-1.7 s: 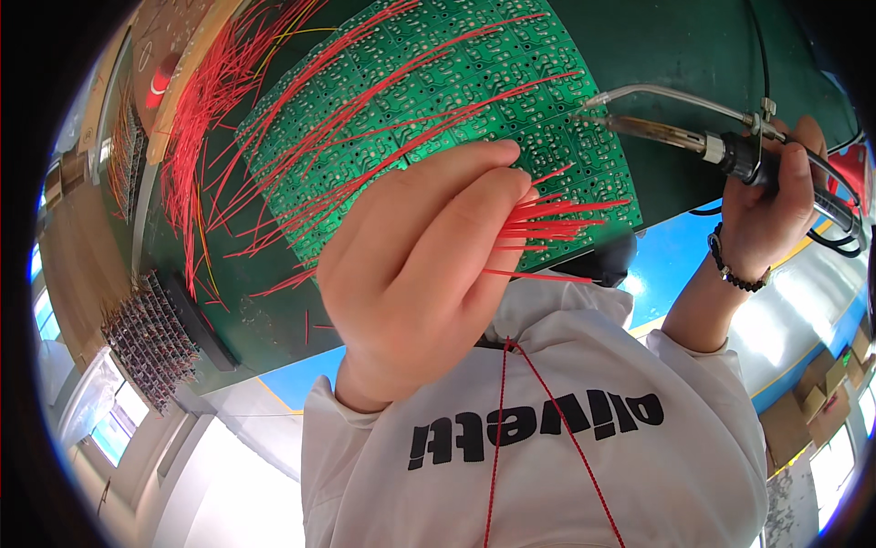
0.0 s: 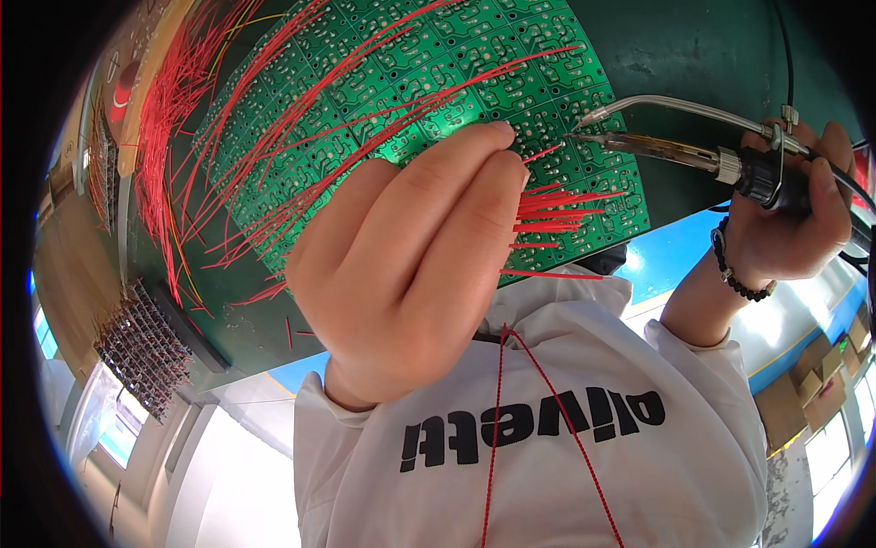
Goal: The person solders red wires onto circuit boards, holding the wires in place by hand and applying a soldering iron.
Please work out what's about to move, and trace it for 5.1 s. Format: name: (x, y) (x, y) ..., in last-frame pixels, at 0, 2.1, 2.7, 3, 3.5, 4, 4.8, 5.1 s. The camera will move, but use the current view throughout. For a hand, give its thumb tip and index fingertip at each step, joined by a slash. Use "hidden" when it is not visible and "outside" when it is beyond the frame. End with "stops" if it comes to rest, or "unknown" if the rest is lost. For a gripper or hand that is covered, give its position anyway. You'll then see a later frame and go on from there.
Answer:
soldering iron with solder feed tube: (746, 171) (761, 170) (746, 159) (761, 154) (759, 153) (752, 145) (757, 187) (758, 185)
small bundle of red wires: hidden hidden (444, 198) (256, 511) (319, 497) (513, 273) (562, 213) (566, 209)
right hand: (796, 160)/(816, 140) (796, 159)/(813, 138) (776, 146)/(825, 153) (783, 151)/(836, 162) (803, 170)/(806, 159) (812, 151)/(806, 153) (784, 161)/(816, 148) (786, 162)/(811, 147)

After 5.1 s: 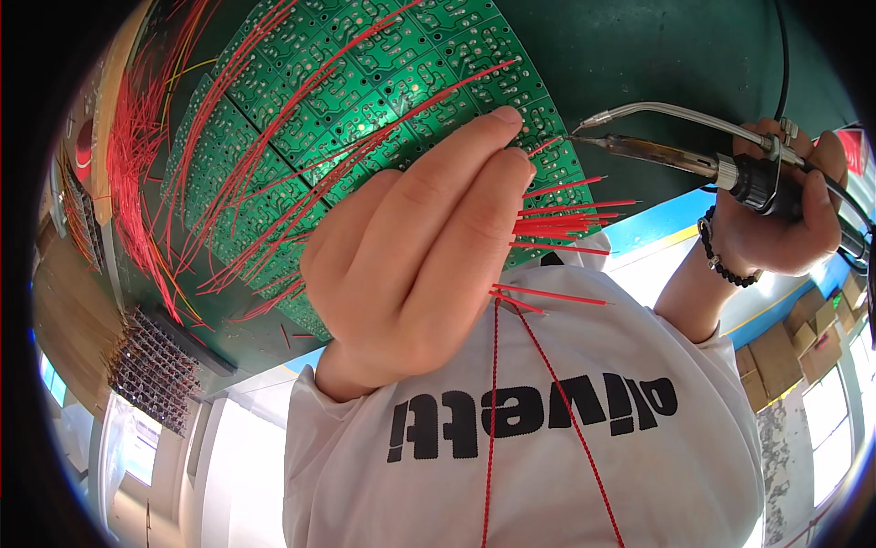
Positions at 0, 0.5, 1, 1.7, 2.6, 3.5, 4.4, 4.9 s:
soldering iron with solder feed tube: (746, 178) (742, 177) (742, 178) (749, 181) (746, 155) (608, 308) (531, 291) (561, 285)
small bundle of red wires: (524, 230) (530, 230) (531, 229) (530, 222) (440, 309) (300, 384) (321, 351) (318, 351)
left hand: (494, 168)/(499, 149) (501, 168)/(499, 148) (502, 170)/(503, 148) (499, 166)/(501, 150) (461, 225)/(446, 200) (307, 333)/(287, 335) (314, 310)/(298, 312) (312, 310)/(299, 313)
right hand: (779, 158)/(809, 144) (781, 161)/(805, 146) (782, 161)/(797, 145) (788, 168)/(788, 147) (782, 148)/(797, 146) (655, 361)/(687, 279) (566, 312)/(585, 234) (616, 321)/(629, 249)

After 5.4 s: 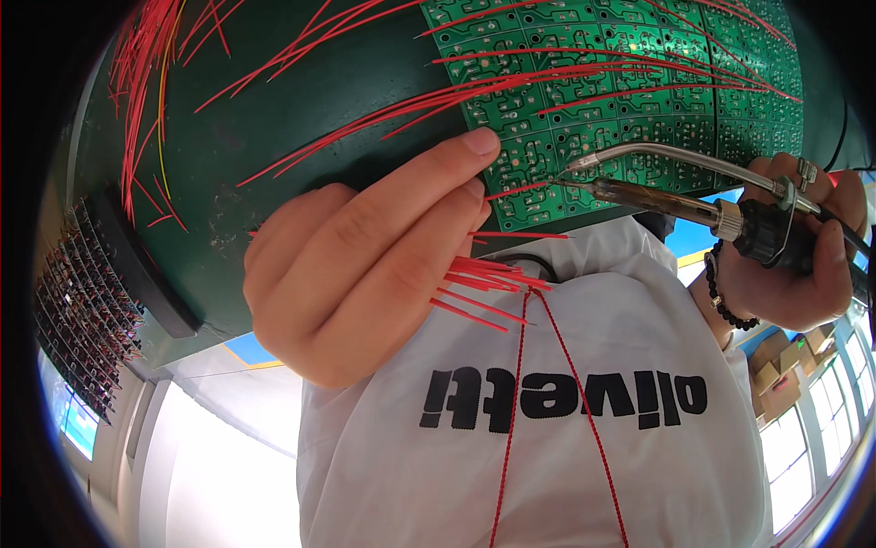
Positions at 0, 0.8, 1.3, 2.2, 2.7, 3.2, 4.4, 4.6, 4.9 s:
soldering iron with solder feed tube: (749, 227) (755, 234) (757, 230) (765, 236) (751, 233) (750, 232) (775, 236) (796, 235) (792, 211)
small bundle of red wires: (458, 274) (465, 276) (469, 277) (479, 287) (484, 287) (483, 284) (353, 360) (231, 462) (490, 374)
right hand: (821, 248)/(810, 202) (829, 254)/(814, 205) (838, 256)/(821, 205) (833, 244)/(817, 205) (815, 230)/(810, 206) (820, 234)/(814, 208) (844, 247)/(828, 208) (848, 247)/(841, 212) (846, 237)/(850, 211)

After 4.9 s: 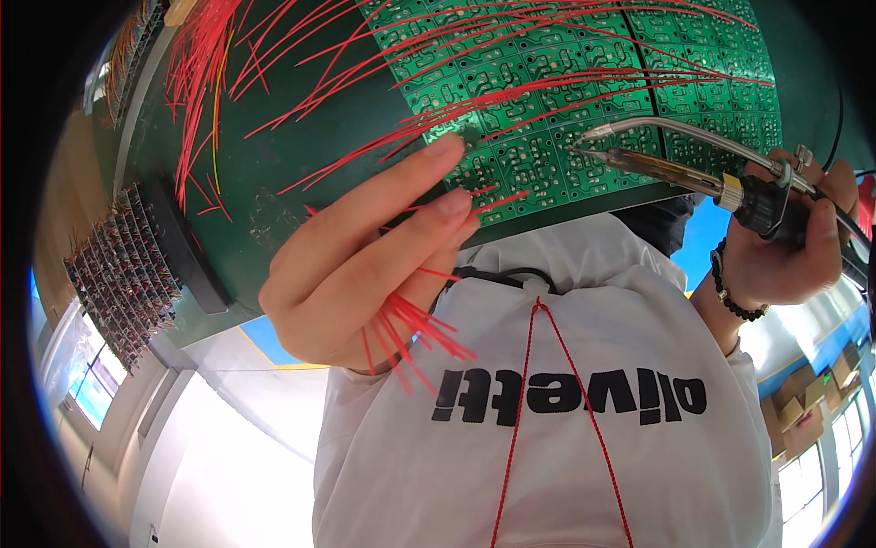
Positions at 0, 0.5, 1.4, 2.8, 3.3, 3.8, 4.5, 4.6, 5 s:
soldering iron with solder feed tube: (750, 200) (736, 208) (723, 212) (741, 206) (734, 211) (730, 211) (741, 209) (738, 208) (729, 209)
small bundle of red wires: (397, 315) (460, 266) hidden (471, 241) (474, 234) (480, 229) (479, 220) (469, 211) (491, 212)
left hand: (458, 214)/(444, 202) (493, 185)/(489, 169) unknown
right hand: (815, 218)/(823, 190) (794, 217)/(823, 195) (771, 206)/(793, 214) (784, 196)/(829, 188) (785, 195)/(796, 176) (779, 200)/(768, 190) (797, 193)/(788, 166) (799, 193)/(788, 169) (808, 196)/(791, 174)

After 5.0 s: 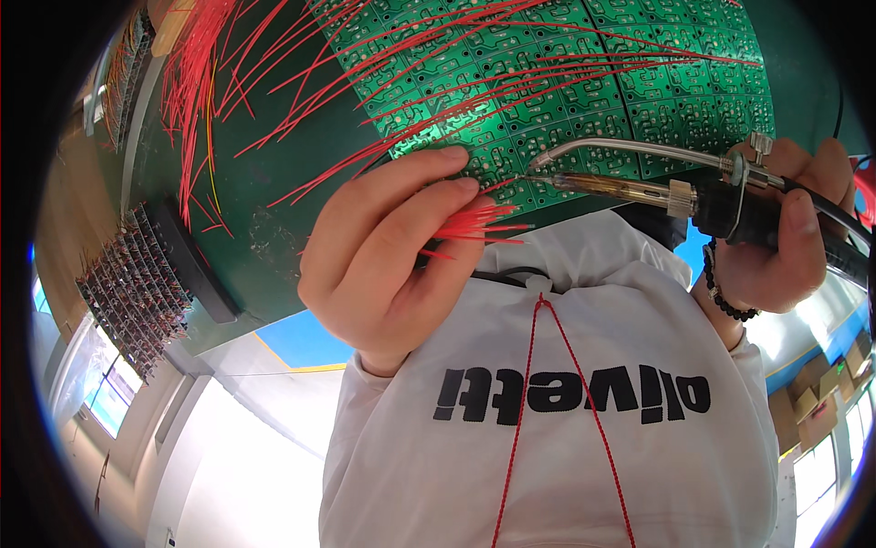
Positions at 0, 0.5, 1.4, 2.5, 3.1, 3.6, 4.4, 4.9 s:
soldering iron with solder feed tube: (712, 205) (711, 205) (734, 209) (752, 211) (756, 211) (755, 211) (773, 217) (772, 215)
small bundle of red wires: (454, 226) (458, 225) (447, 222) (503, 242) (534, 258) (537, 246) (546, 238) (538, 243)
left hand: (464, 193)/(458, 171) (465, 197)/(464, 178) (461, 199)/(459, 184) (508, 171)/(504, 160) (526, 180)/(532, 157) (526, 179)/(531, 157) (521, 179)/(532, 158) (542, 172)/(548, 152)
right hand: (799, 187)/(781, 163) (796, 200)/(769, 171) (803, 196)/(780, 156) (818, 210)/(809, 166) (816, 214)/(802, 169) (811, 208)/(805, 175) (836, 215)/(824, 202) (835, 212)/(824, 192)

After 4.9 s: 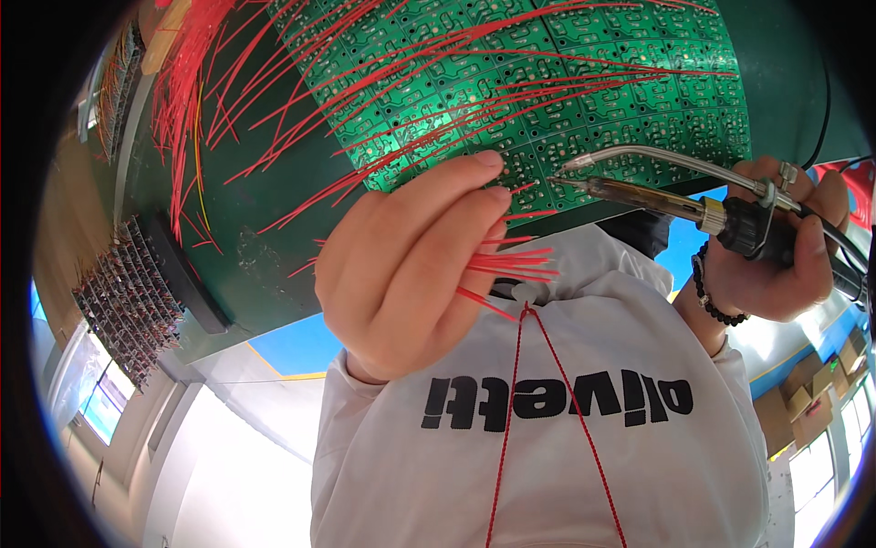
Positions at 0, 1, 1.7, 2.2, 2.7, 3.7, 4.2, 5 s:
soldering iron with solder feed tube: (735, 223) (747, 220) (738, 216) (737, 214) (753, 212) (780, 184) (768, 198) (766, 198)
small bundle of red wires: (479, 264) (485, 296) (500, 271) (495, 264) (494, 261) (505, 309) (560, 255) (554, 255)
left hand: (484, 196)/(486, 178) (527, 194)/(530, 178) (516, 184)/(521, 167) (513, 183)/(517, 166) (508, 181)/(515, 168) (575, 187)/(581, 176) (568, 172)/(577, 145) (563, 172)/(570, 153)
right hand: (805, 219)/(795, 197) (812, 210)/(792, 208) (812, 224)/(793, 172) (806, 203)/(790, 188) (803, 206)/(796, 188) (818, 193)/(822, 169) (813, 191)/(815, 170) (818, 184)/(817, 176)

